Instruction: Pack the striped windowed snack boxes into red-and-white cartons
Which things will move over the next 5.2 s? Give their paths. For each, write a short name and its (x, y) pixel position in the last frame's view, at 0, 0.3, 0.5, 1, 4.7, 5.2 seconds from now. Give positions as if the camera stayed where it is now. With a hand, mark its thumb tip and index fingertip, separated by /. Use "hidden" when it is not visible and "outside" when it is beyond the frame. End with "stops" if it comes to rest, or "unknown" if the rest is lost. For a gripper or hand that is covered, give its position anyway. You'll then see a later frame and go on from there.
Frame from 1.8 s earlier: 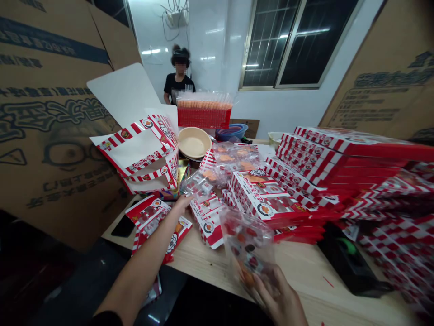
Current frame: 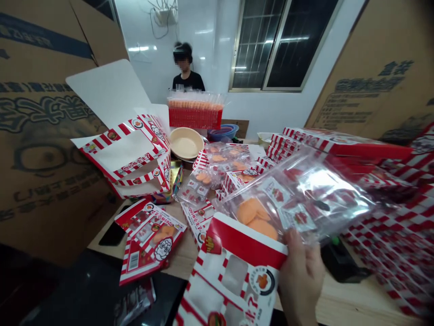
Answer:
red-and-white striped windowed snack box: (229, 276) (220, 303) (225, 308) (240, 317) (152, 240) (152, 240)
clear plastic tray of toy snacks: (298, 201) (238, 225) (250, 228) (254, 237) hidden hidden
red-and-white striped windowed snack box: (200, 220) (200, 220) (200, 220) (200, 220) (251, 307) (279, 312)
clear plastic tray of toy snacks: (197, 187) (197, 187) (197, 187) (197, 187) (394, 276) (432, 307)
left hand: (200, 270)/(207, 271) (189, 260)/(205, 261) (196, 269)/(209, 260) (208, 274)/(206, 283) (233, 279)/(239, 257) outside/(244, 298)
right hand: (290, 227)/(286, 222) (251, 244)/(246, 231) (260, 248)/(255, 235) (270, 271)/(258, 250) (346, 279)/(337, 267) (381, 305)/(359, 277)

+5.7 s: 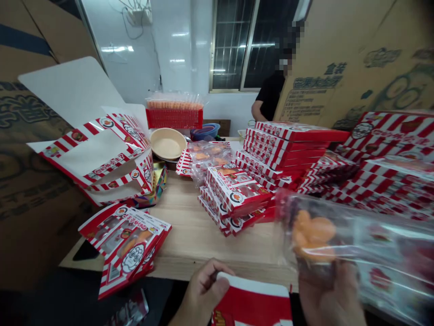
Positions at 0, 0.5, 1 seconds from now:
red-and-white striped windowed snack box: (251, 306) outside outside
clear plastic tray of toy snacks: (353, 254) (290, 259) (286, 259)
left hand: (225, 274)/(229, 277) (219, 288)/(217, 289) (240, 322)/outside
right hand: (338, 254)/(326, 234) (298, 296)/(280, 277) (311, 238)/(323, 210)

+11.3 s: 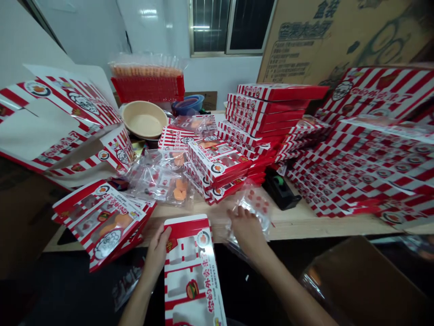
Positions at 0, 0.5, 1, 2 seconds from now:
red-and-white striped windowed snack box: (192, 273) (198, 277) (228, 298) (232, 299)
clear plastic tray of toy snacks: (250, 220) (249, 225) (348, 222) (253, 222)
left hand: (170, 226)/(171, 221) (180, 222)/(182, 220) (203, 240)/(208, 246) (218, 263)/(208, 273)
right hand: (240, 219)/(231, 211) (260, 236)/(264, 237) (315, 242)/(312, 246) (286, 192)/(288, 177)

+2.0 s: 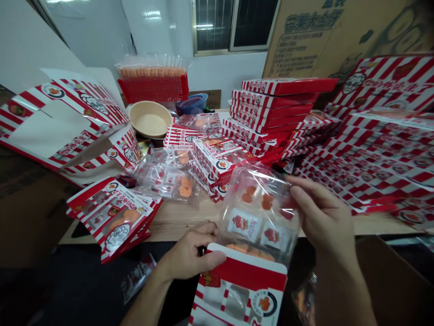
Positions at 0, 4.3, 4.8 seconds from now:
red-and-white striped windowed snack box: (239, 292) (190, 213) (188, 210)
clear plastic tray of toy snacks: (259, 217) (188, 204) (187, 202)
left hand: (224, 256)/(214, 266) (181, 215)/(173, 211) (180, 215)/(172, 212)

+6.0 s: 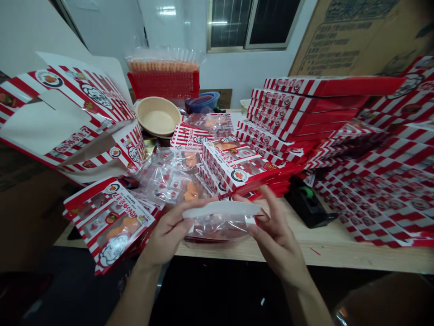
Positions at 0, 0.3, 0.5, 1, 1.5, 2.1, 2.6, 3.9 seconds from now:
red-and-white striped windowed snack box: (218, 225) (220, 224) (220, 224) (215, 226) (218, 235) (211, 229) (222, 228) (235, 226)
left hand: (194, 218)/(197, 202) (194, 220)/(202, 235) (200, 226)/(209, 216) (196, 236)/(206, 234) (193, 245)/(206, 234) (193, 240)/(197, 229) (204, 232)/(209, 227) (221, 233)/(227, 231)
right hand: (251, 222)/(253, 198) (240, 229)/(244, 231) (235, 225)/(235, 212) (239, 231)/(231, 225) (239, 254)/(231, 236) (243, 236)/(229, 231) (269, 228)/(257, 213) (278, 245)/(306, 219)

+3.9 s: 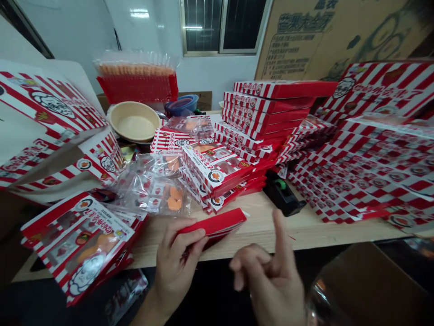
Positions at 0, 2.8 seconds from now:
red-and-white striped windowed snack box: (80, 243) (119, 270)
red-and-white striped windowed snack box: (212, 228) (246, 239)
left hand: (198, 237)/(203, 234) (93, 319)/(104, 290)
right hand: (249, 240)/(274, 211) (182, 230)/(192, 199)

